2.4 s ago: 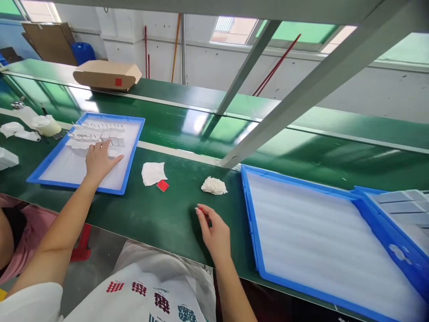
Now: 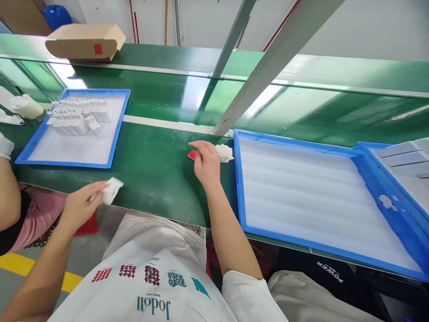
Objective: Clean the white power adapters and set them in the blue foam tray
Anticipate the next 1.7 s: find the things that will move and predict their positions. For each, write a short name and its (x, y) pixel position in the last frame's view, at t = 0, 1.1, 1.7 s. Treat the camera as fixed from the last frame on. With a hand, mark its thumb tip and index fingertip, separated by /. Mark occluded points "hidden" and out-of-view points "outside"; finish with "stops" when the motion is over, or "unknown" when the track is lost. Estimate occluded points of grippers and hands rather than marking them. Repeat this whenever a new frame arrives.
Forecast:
white wiping cloth: (111, 190) (144, 130) (214, 274)
left hand: (100, 191)/(109, 185) (144, 134)/(148, 129) (205, 257)/(213, 269)
right hand: (201, 150)/(189, 145) (213, 214)/(214, 198) (256, 242)/(254, 229)

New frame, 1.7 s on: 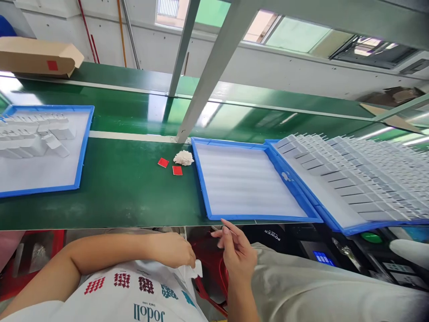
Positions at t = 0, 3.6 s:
white wiping cloth: (196, 269) (91, 249)
left hand: (186, 255)/(194, 265) (66, 266)/(77, 254)
right hand: (220, 228)/(218, 218) (84, 201)/(75, 201)

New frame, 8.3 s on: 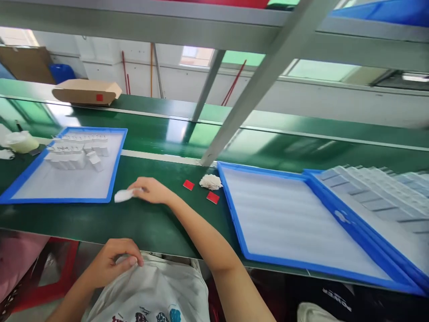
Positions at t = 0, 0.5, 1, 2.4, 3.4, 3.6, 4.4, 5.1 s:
white wiping cloth: (123, 195) (160, 190) (156, 188) (155, 189) (156, 182) stops
crumpled off-white wad: (210, 182) (210, 182) (210, 182) (211, 183) (171, 180) (176, 182) (185, 191) (185, 198)
left hand: (138, 256)/(143, 265) (165, 181)/(166, 182) (169, 191)/(171, 188) (170, 193)/(171, 192) (178, 189)/(173, 168) (181, 192)/(175, 172) (181, 196)/(180, 185) (184, 198)/(181, 195)
right hand: (134, 195)/(128, 195) (168, 186)/(161, 182) (177, 188)/(165, 177) (219, 179)/(216, 166) (172, 186)/(174, 163) (179, 179)/(174, 166) (201, 168)/(183, 181) (191, 169)/(183, 190)

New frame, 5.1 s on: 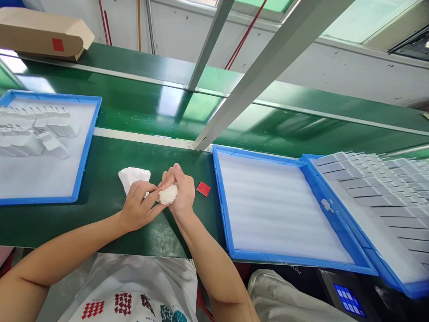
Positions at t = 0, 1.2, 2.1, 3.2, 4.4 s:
crumpled off-white wad: (168, 193) (167, 185) (156, 165) (148, 164) (148, 165)
left hand: (166, 197)/(162, 195) (165, 194)/(162, 185) (149, 176)/(148, 165) (147, 175)/(151, 172) (145, 176)/(151, 175)
right hand: (176, 162)/(163, 190) (181, 159)/(164, 181) (169, 161)/(161, 157) (161, 173)/(156, 172) (163, 169)/(160, 173)

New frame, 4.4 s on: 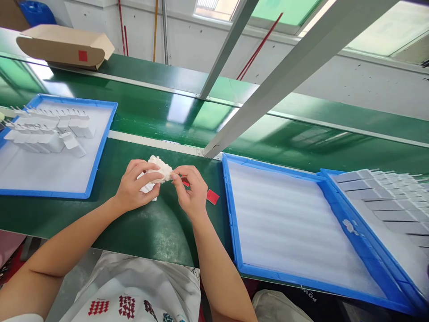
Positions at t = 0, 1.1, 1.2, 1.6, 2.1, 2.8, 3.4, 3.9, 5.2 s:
crumpled off-white wad: (160, 168) (162, 173) (162, 174) (162, 174) (160, 173) (164, 174) (155, 166) (155, 171) (150, 166)
left hand: (156, 179)/(162, 178) (157, 178)/(159, 172) (157, 179)/(158, 171) (157, 178)/(157, 169) (157, 174)/(156, 162) (162, 183)/(160, 161) (162, 180)/(155, 158) (165, 182)/(157, 162) (148, 154)/(154, 159)
right hand: (174, 174)/(171, 177) (182, 171)/(178, 169) (177, 174)/(172, 173) (172, 177)/(171, 168) (158, 186)/(168, 163) (159, 185)/(167, 164) (158, 183)/(166, 158) (161, 182)/(158, 162) (169, 183)/(156, 165)

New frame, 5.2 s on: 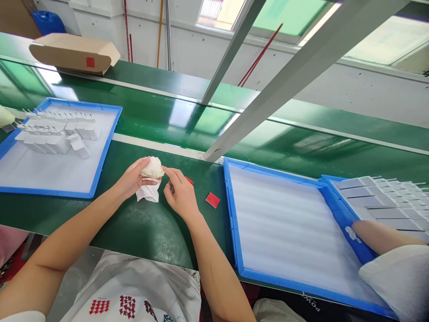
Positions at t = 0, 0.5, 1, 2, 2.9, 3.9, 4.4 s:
left hand: (152, 156)/(157, 161) (150, 161)/(154, 158) (152, 157)/(157, 162) (143, 152)/(161, 169) (149, 155)/(156, 163) (155, 164)/(148, 153) (158, 168)/(153, 156)
right hand: (171, 185)/(159, 168) (170, 185)/(157, 168) (171, 185)/(158, 168) (171, 184)/(165, 162) (171, 187)/(164, 162) (169, 189)/(160, 164) (170, 183)/(160, 163)

